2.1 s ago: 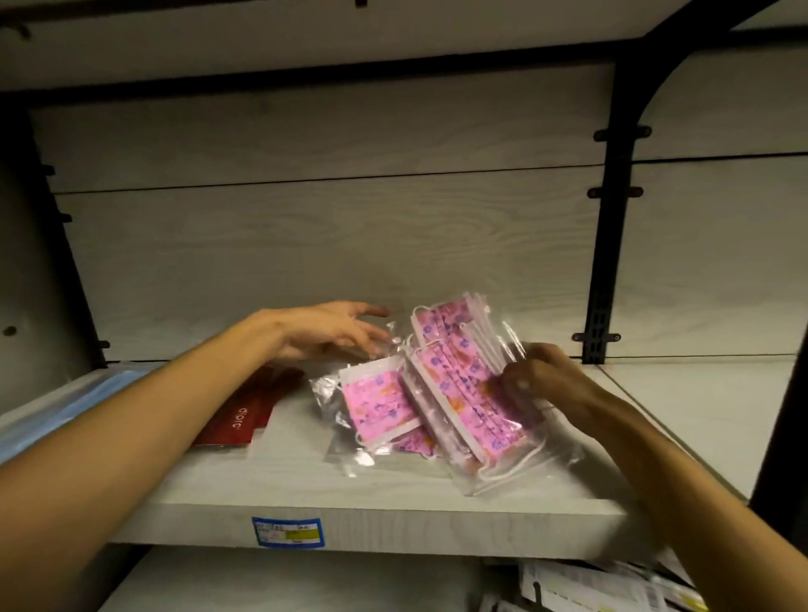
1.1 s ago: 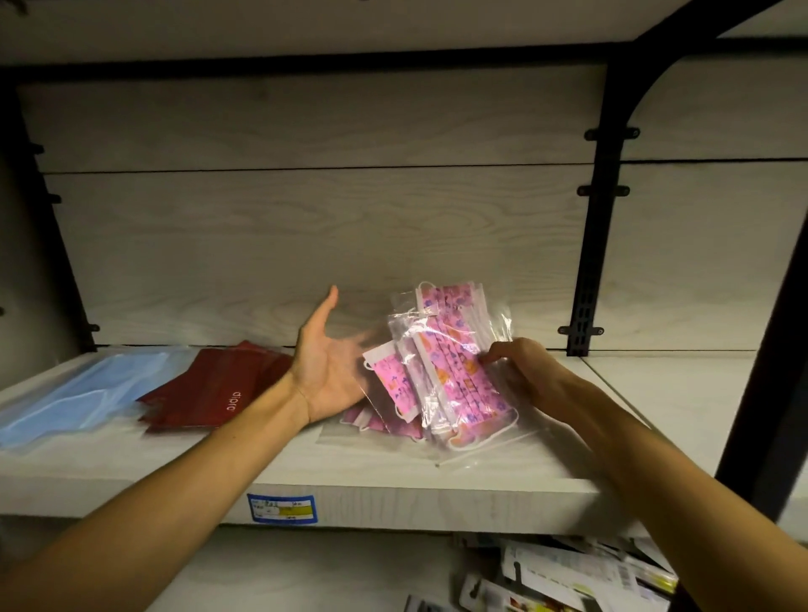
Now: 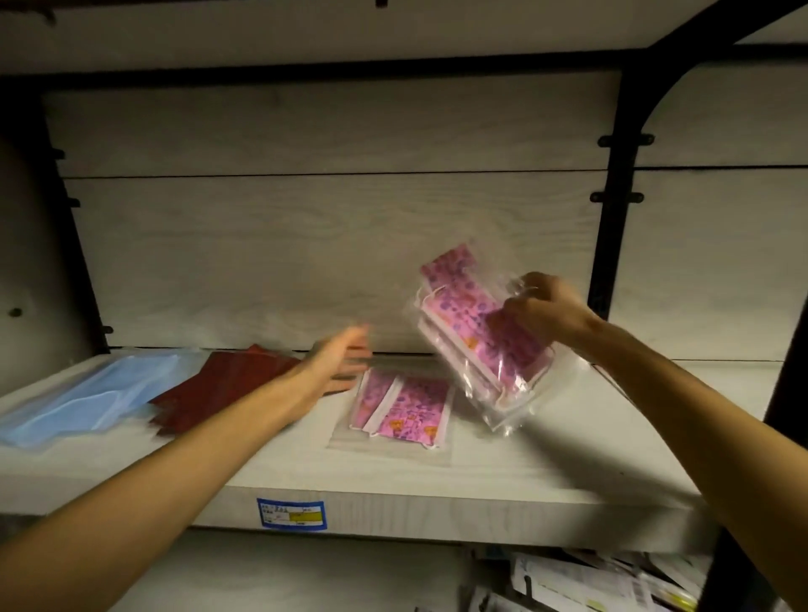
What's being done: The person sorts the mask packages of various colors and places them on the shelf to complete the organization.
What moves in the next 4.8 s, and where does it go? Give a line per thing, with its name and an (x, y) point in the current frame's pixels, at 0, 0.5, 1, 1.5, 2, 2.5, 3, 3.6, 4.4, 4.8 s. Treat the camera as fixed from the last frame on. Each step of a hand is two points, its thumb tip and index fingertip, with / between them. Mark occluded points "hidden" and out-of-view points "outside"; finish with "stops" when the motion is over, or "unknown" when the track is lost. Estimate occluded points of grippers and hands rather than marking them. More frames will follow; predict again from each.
stack of pink patterned mask packs: (480, 334) (523, 365) (537, 361) (530, 356) (509, 370) (501, 359) (465, 399) (435, 369) (451, 334) (463, 348)
pink patterned mask pack: (412, 410) (406, 414) (362, 398) (386, 415) (397, 408) (403, 409) (387, 411) hidden hidden hidden
left hand: (366, 324)/(374, 344) (387, 417)/(391, 386) (335, 382)/(366, 360) (394, 368)/(379, 303) (381, 406)/(386, 349) (402, 377)/(359, 325) (374, 379)/(368, 374) (382, 316)/(400, 343) (451, 325)/(434, 302) (464, 320)/(423, 285)
right hand: (503, 303)/(511, 291) (551, 361)/(548, 362) (565, 355)/(565, 359) (559, 352)/(553, 357) (536, 359)/(539, 363) (523, 357)/(532, 344) (482, 392)/(481, 362) (486, 360)/(480, 332) (486, 327)/(498, 308) (482, 336)/(509, 292)

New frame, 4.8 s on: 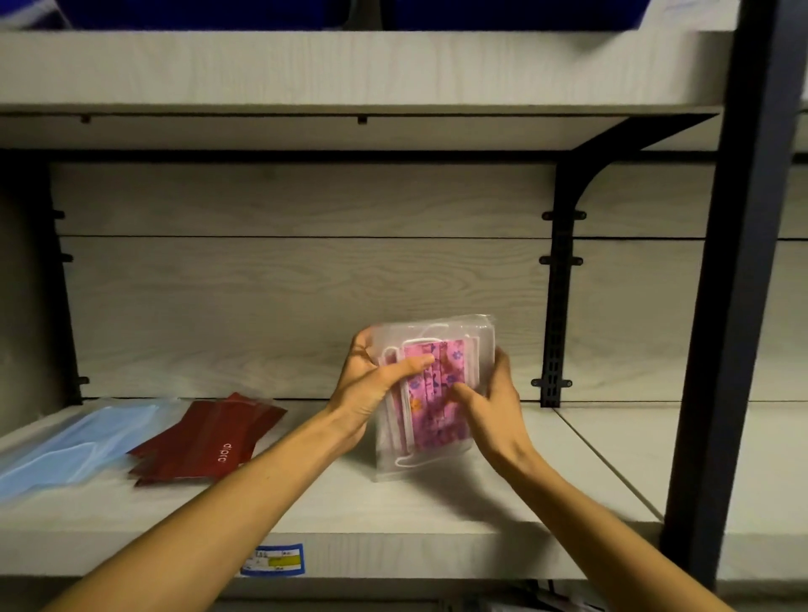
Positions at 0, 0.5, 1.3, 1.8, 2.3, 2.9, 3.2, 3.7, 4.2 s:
stack of pink patterned mask packs: (432, 394) (403, 361) (416, 420) (419, 422) (508, 438) outside outside outside outside
left hand: (432, 368)/(396, 336) (382, 339)/(394, 332) (387, 433)/(377, 403) (378, 433)/(378, 412) (443, 414)/(446, 378) outside outside outside outside
right hand: (448, 383)/(472, 343) (452, 401)/(454, 396) (460, 407)/(466, 388) (467, 403)/(470, 396) (562, 446)/(541, 384) outside outside outside outside

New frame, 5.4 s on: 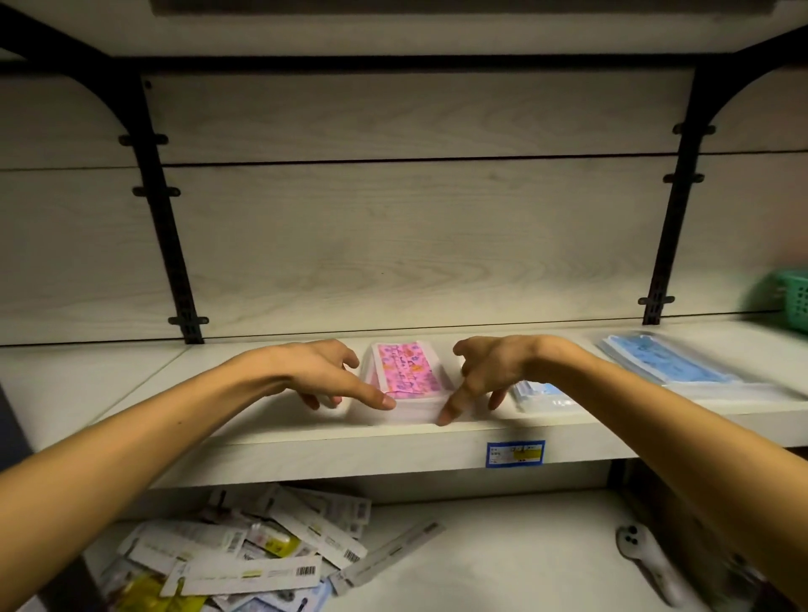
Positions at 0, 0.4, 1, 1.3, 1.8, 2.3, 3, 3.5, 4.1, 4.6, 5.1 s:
stack of pink patterned mask packs: (408, 375) (407, 374) (400, 372) (400, 374) (383, 381) hidden hidden hidden hidden hidden hidden
left hand: (392, 402)/(360, 363) (381, 396)/(363, 374) (385, 374)/(382, 349) (376, 358)/(372, 332) (148, 390)/(164, 368) outside outside outside outside outside outside
right hand: (442, 419)/(451, 368) (435, 410)/(440, 357) (407, 367)/(409, 348) (413, 355)/(418, 336) (241, 381)/(233, 363) outside outside outside outside outside outside

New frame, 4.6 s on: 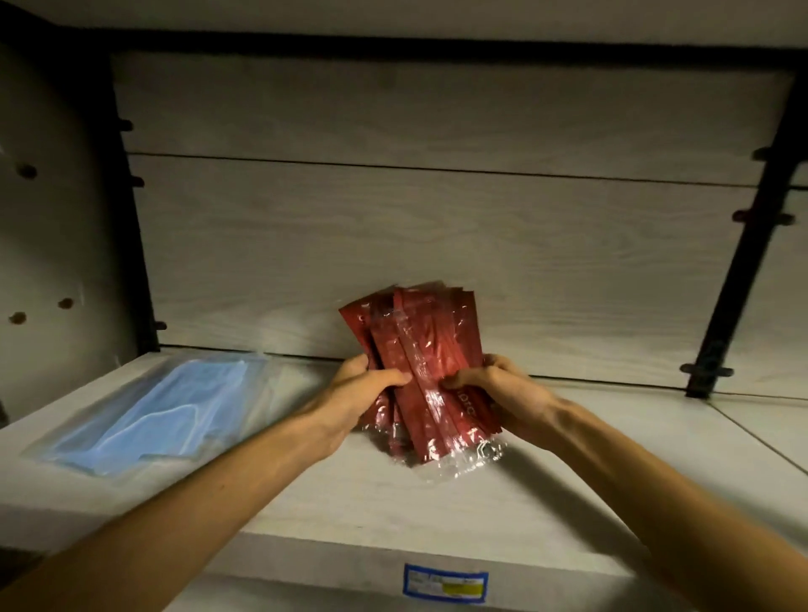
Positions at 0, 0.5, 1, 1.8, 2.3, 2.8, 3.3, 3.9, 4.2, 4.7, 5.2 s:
stack of dark red mask packs: (420, 375) (416, 381) (421, 385) (423, 384) (423, 387) (416, 392) (426, 393) (434, 402) (439, 401) (435, 391) (442, 393)
left hand: (411, 379)/(409, 366) (419, 368)/(423, 375) (419, 372)/(408, 370) (413, 362)/(405, 363) (416, 365)/(408, 366) (424, 364)/(409, 359) (436, 366)/(433, 366) (444, 375)/(439, 366) (447, 396)/(436, 376) (442, 373)/(432, 358) (429, 364)/(418, 360)
right hand: (443, 386)/(436, 371) (458, 372)/(454, 366) (522, 332)/(511, 336) (474, 357)/(470, 367) (491, 357)/(488, 353) (523, 339)/(516, 337) (506, 354)/(503, 343) (476, 375)/(489, 317) (513, 339)/(526, 350) (472, 370)/(467, 383) (478, 365)/(471, 369)

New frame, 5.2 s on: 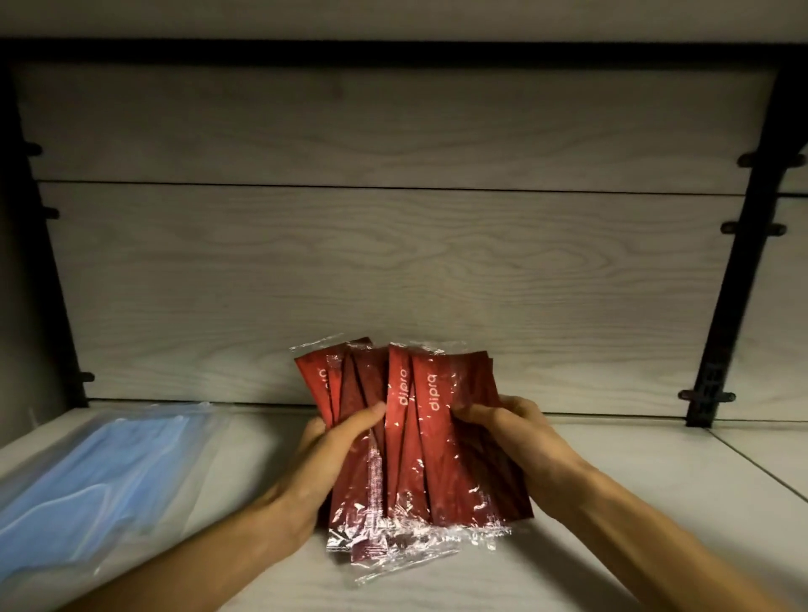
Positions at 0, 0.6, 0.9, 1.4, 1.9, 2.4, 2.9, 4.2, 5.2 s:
stack of dark red mask packs: (414, 444) (408, 434) (422, 447) (425, 439) (423, 455) (437, 458) (443, 466) (425, 467) (431, 467)
left hand: (393, 416)/(385, 407) (383, 418)/(379, 411) (406, 439)/(397, 419) (374, 411)/(371, 410) (397, 418)/(400, 414) (384, 410)/(389, 416) (411, 455)/(414, 441) (415, 434)/(415, 423) (407, 428)/(407, 431)
right hand: (452, 411)/(446, 415) (513, 366)/(495, 382) (483, 383)/(475, 397) (544, 360)/(535, 377) (475, 405)/(463, 414) (490, 396)/(490, 400) (483, 392)/(478, 384) (474, 447)/(485, 393) (563, 432)/(543, 425)

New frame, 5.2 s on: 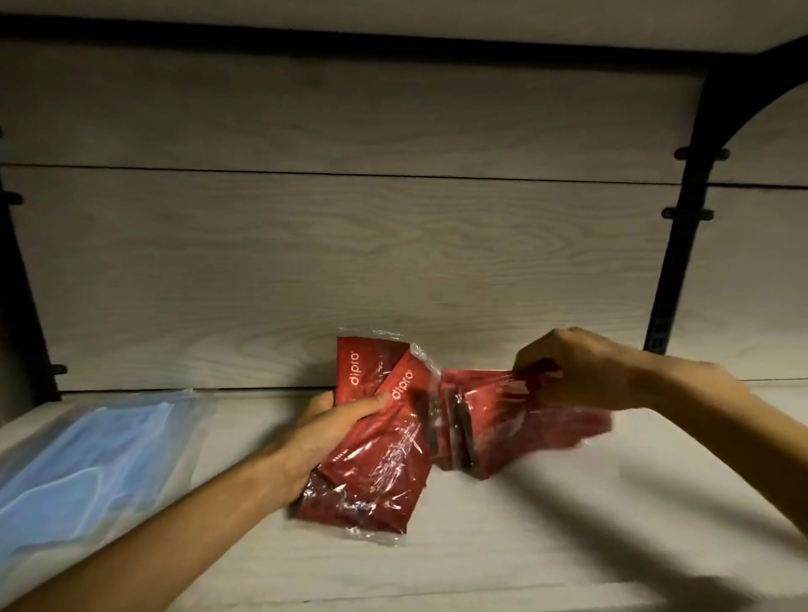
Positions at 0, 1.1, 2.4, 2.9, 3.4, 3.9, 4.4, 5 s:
stack of dark red mask packs: (417, 432) (396, 452) (434, 386) (426, 414) (449, 382) (407, 442) (433, 422) (451, 406)
left hand: (394, 397)/(393, 401) (393, 403)/(405, 418) (360, 378)/(357, 364) (352, 361)/(384, 373) (335, 343)/(362, 372) (448, 372)/(449, 398) (403, 428)/(442, 377) (409, 377)/(361, 364)
right hand: (532, 394)/(515, 389) (467, 445)/(426, 397) (522, 346)/(507, 345) (485, 382)/(479, 386) (521, 349)/(486, 341) (444, 419)/(414, 367) (494, 431)/(522, 353) (499, 423)/(492, 395)

